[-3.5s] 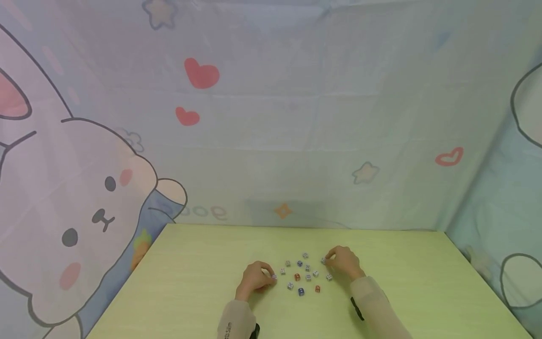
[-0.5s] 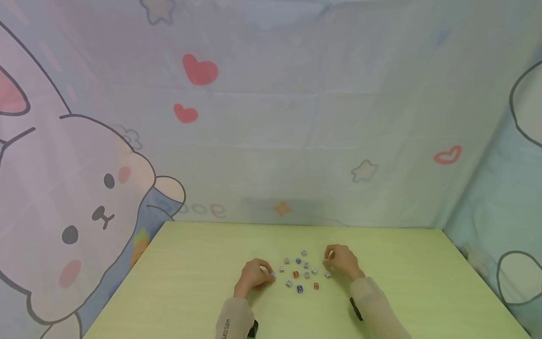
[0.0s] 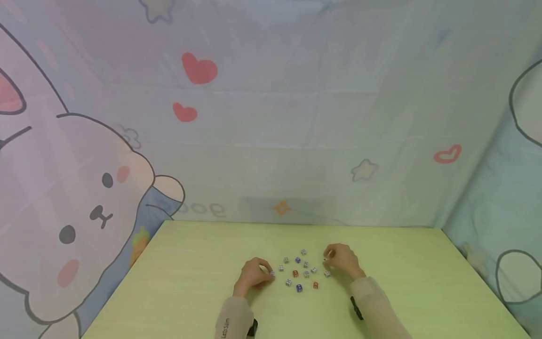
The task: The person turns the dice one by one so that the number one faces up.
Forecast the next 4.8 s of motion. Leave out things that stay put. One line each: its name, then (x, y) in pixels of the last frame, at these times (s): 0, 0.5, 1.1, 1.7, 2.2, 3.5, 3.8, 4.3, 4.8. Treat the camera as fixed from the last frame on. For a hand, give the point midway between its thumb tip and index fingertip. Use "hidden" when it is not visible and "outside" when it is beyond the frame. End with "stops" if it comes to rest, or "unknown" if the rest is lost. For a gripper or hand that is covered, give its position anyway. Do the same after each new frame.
right hand: (319, 254) (325, 249) (323, 252) (328, 253) (329, 251) (321, 265) stops

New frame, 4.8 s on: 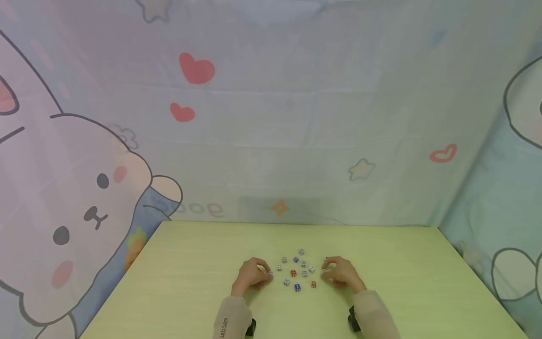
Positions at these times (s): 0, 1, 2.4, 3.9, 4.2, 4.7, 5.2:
small white die: (324, 271) (323, 272) (324, 271) (321, 257) hidden hidden hidden
right hand: (317, 266) (317, 265) (318, 266) (315, 251) (315, 249) (308, 261) (307, 264)

